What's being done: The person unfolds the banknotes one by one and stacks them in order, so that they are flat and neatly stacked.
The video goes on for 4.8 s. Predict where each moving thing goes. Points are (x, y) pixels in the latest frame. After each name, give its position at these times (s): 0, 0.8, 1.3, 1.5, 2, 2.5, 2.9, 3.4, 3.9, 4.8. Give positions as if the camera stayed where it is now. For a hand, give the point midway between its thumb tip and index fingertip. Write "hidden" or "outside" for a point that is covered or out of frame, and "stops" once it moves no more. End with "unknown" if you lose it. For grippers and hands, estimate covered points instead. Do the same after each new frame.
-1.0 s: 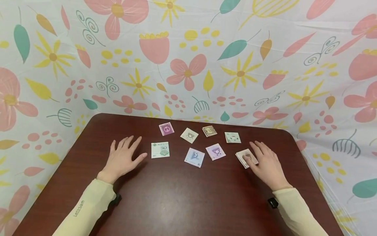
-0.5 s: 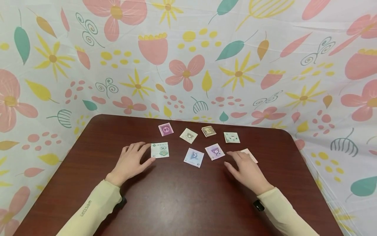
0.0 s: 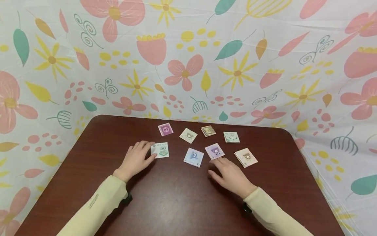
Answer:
green 50 banknote: (160, 150) (159, 151) (160, 151) (160, 151) (159, 151) (166, 157) (176, 166) (190, 176) stops
left hand: (161, 149) (160, 148) (161, 149) (161, 148) (157, 145) (164, 151) (176, 158) (190, 167) (191, 170) (192, 167)
right hand: (215, 167) (209, 169) (210, 168) (211, 168) (211, 167) (210, 167) (208, 166) (202, 169) (205, 172) (205, 169)

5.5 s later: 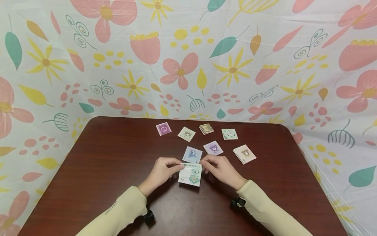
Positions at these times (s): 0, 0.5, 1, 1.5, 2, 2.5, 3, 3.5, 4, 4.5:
left hand: (190, 166) (185, 165) (183, 168) (183, 171) (183, 174) stops
right hand: (207, 165) (212, 166) (216, 170) (217, 170) (215, 174) (216, 173) (218, 173) (240, 157) (258, 154) (258, 158)

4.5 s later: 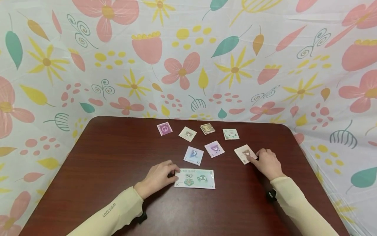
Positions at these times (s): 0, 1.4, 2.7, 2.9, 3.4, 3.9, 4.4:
tan 20 banknote: (245, 154) (238, 150) (206, 171) (204, 177) (201, 185) (201, 185) (195, 170)
left hand: (184, 175) (184, 176) (185, 176) (188, 173) (197, 179) (196, 182) (191, 172)
right hand: (259, 158) (255, 147) (216, 160) (212, 164) (206, 170) (204, 170) (210, 163)

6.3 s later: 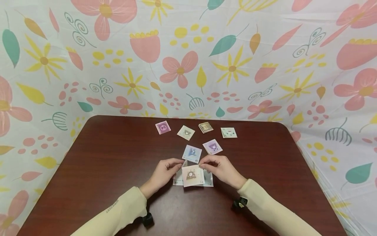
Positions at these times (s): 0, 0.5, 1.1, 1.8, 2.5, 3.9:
tan 20 banknote: (192, 175) (192, 175) (194, 173) (195, 168) (194, 167) (194, 177)
left hand: (189, 165) (189, 164) (185, 165) (182, 164) (181, 161) (183, 174)
right hand: (205, 166) (207, 166) (215, 163) (219, 159) (216, 166) (215, 176)

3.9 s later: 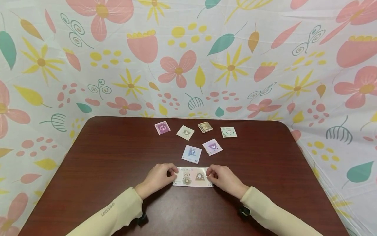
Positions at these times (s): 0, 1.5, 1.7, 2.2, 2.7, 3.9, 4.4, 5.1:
blue 10 banknote: (191, 154) (191, 154) (191, 154) (191, 154) (191, 154) (195, 158) (193, 171) (196, 173)
left hand: (182, 175) (183, 176) (183, 176) (183, 176) (183, 176) (184, 168) (190, 162) (193, 172)
right hand: (214, 176) (207, 152) (205, 151) (205, 151) (205, 150) (207, 151) (203, 160) (199, 161)

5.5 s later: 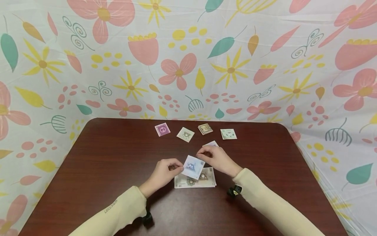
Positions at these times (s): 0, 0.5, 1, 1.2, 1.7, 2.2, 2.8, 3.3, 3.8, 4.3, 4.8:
blue 10 banknote: (193, 167) (189, 161) (190, 160) (191, 162) (193, 167) (192, 169) (196, 179) stops
left hand: (190, 169) (187, 166) (187, 165) (188, 165) (185, 161) (186, 163) (184, 179) (183, 174) (181, 176) (181, 175) (186, 177)
right hand: (203, 157) (204, 155) (204, 155) (205, 156) (207, 161) (213, 161) (219, 173) (216, 169) (219, 173) stops

